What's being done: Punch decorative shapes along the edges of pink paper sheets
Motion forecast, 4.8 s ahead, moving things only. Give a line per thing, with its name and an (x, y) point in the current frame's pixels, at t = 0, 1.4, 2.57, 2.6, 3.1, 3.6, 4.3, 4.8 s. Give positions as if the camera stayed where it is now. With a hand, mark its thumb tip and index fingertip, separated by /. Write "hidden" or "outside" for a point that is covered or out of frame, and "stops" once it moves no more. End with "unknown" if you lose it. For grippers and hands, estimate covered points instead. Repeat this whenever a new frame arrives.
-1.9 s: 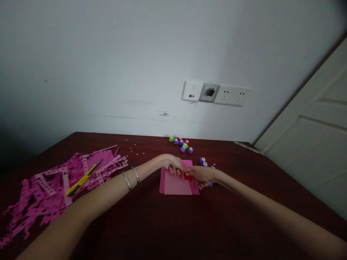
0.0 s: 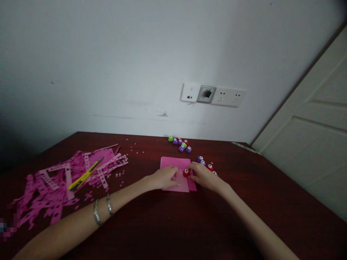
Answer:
red craft punch: (187, 173) (187, 174) (186, 174) (186, 173) (185, 172) (187, 171) (204, 156) (212, 158)
left hand: (178, 185)/(177, 177) (191, 171)/(181, 174) (189, 171)/(180, 175) (189, 171)/(179, 174) (179, 181)/(173, 175) stops
right hand: (190, 176)/(186, 174) (184, 171)/(193, 178) (185, 174)/(194, 178) (184, 173)/(194, 178) (188, 174)/(188, 167) (190, 174)/(188, 172) (205, 159)/(205, 158) (213, 159)/(213, 159)

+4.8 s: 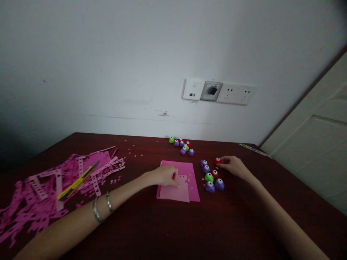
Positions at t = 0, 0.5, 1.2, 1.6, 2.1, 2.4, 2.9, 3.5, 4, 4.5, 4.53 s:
green craft punch: (171, 140) (171, 140) (171, 140) (171, 140) (171, 140) (171, 140) (172, 137) (178, 169) (181, 174) (186, 175) (188, 176)
left hand: (179, 188)/(174, 181) (179, 189)/(174, 181) (179, 189)/(175, 181) (180, 189)/(175, 182) (170, 142)/(168, 139) (173, 143)/(171, 142) (173, 140)/(170, 137) (179, 173)/(177, 167) (181, 178)/(180, 172) stops
right hand: (218, 164)/(218, 163) (211, 158)/(210, 158) (194, 167)/(190, 168) (194, 169)/(190, 171) (194, 170)/(190, 171) (194, 170)/(189, 172) (195, 171)/(189, 172) (194, 170)/(189, 171) (186, 177)/(183, 168) (189, 180)/(187, 175) (190, 180)/(189, 176)

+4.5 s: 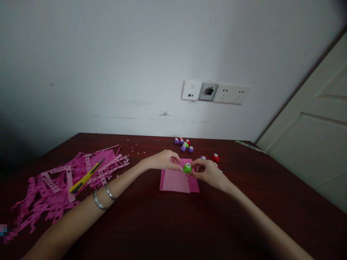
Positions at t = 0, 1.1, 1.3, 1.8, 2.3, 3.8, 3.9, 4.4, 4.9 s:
green craft punch: (188, 168) (193, 173) (192, 173) (192, 174) (191, 174) stops
left hand: (181, 171)/(180, 165) (170, 168)/(170, 168) (170, 168)/(170, 167) (170, 169)/(170, 167) (170, 169)/(170, 168) (171, 169)/(171, 168) (171, 169)/(171, 168) (171, 168)/(171, 168) (173, 169)/(173, 170)

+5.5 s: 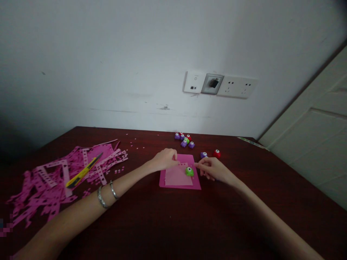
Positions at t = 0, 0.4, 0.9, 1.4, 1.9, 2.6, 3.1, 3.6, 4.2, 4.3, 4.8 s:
green craft punch: (189, 172) (189, 172) (189, 173) (189, 173) (188, 172) (198, 174) (209, 173) stops
purple craft punch: (177, 136) (177, 136) (177, 136) (177, 136) (177, 136) (177, 136) (177, 136) (177, 136) (177, 136) (177, 137) (181, 147)
left hand: (176, 164)/(174, 161) (193, 163)/(183, 171) (193, 171)/(183, 174) (193, 169)/(183, 172) (177, 180)/(173, 172) (175, 180)/(172, 172) (175, 180)/(172, 172) (174, 137)/(173, 136) (178, 139)/(177, 138) (179, 139)/(177, 138) (182, 152)/(180, 148)
right hand: (194, 165)/(197, 170) (187, 167)/(199, 178) (184, 170)/(197, 178) (185, 170)/(198, 178) (192, 177)/(189, 169) (200, 176)/(197, 174) (212, 175)/(209, 174) (201, 178)/(196, 179) (197, 180)/(195, 184) (197, 179)/(194, 183) (198, 172)/(193, 173)

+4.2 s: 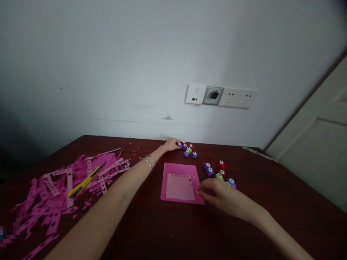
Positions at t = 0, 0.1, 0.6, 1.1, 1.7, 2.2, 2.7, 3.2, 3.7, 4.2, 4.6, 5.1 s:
purple craft punch: (179, 146) (179, 146) (184, 158) (188, 181) (196, 186) (201, 187) (201, 187) (200, 186) (199, 186) (196, 187) (195, 190) (195, 190)
left hand: (181, 149)/(180, 148) (181, 148)/(180, 147) (185, 163)/(183, 159) (188, 187)/(187, 181) (182, 181)/(181, 177) (172, 180)/(171, 175) (170, 177)/(173, 175) (171, 172)/(170, 173) (172, 173)/(171, 174) (173, 175)/(172, 175) (175, 177)/(174, 178) (177, 182)/(175, 175)
right hand: (200, 193)/(199, 198) (200, 192)/(198, 196) (201, 185)/(196, 185) (194, 188)/(191, 181) (198, 191)/(195, 184) (203, 193)/(201, 187) (203, 193)/(200, 188) (202, 191)/(198, 185) (201, 192)/(198, 185) (200, 193)/(196, 187) stops

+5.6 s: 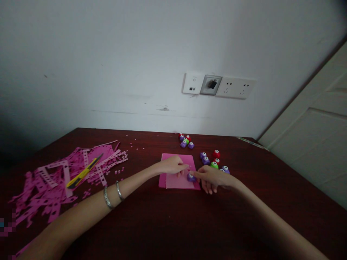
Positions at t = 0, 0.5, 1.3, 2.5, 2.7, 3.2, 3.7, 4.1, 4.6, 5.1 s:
purple craft punch: (191, 177) (192, 178) (191, 179) (193, 176) (198, 173) (204, 170) (204, 170) (206, 171) hidden hidden
purple craft punch: (183, 144) (183, 144) (183, 144) (183, 144) (183, 144) (183, 144) (183, 144) (183, 144) (183, 151) (183, 157)
left hand: (189, 166)/(182, 176) (198, 177)/(186, 181) (198, 177)/(185, 180) (179, 185)/(176, 174) (180, 185)/(176, 174) (179, 186)/(177, 174) (184, 146)/(178, 146) (184, 147)/(181, 148) (183, 155)/(179, 154) (184, 163)/(184, 159)
right hand: (189, 172)/(199, 186) (193, 179)/(205, 189) (192, 179)/(203, 189) (196, 178)/(193, 174) (199, 176)/(198, 174) (208, 173)/(205, 169) (204, 169)/(201, 169) (202, 171)/(198, 171) (194, 162)/(189, 160) (186, 166)/(183, 162)

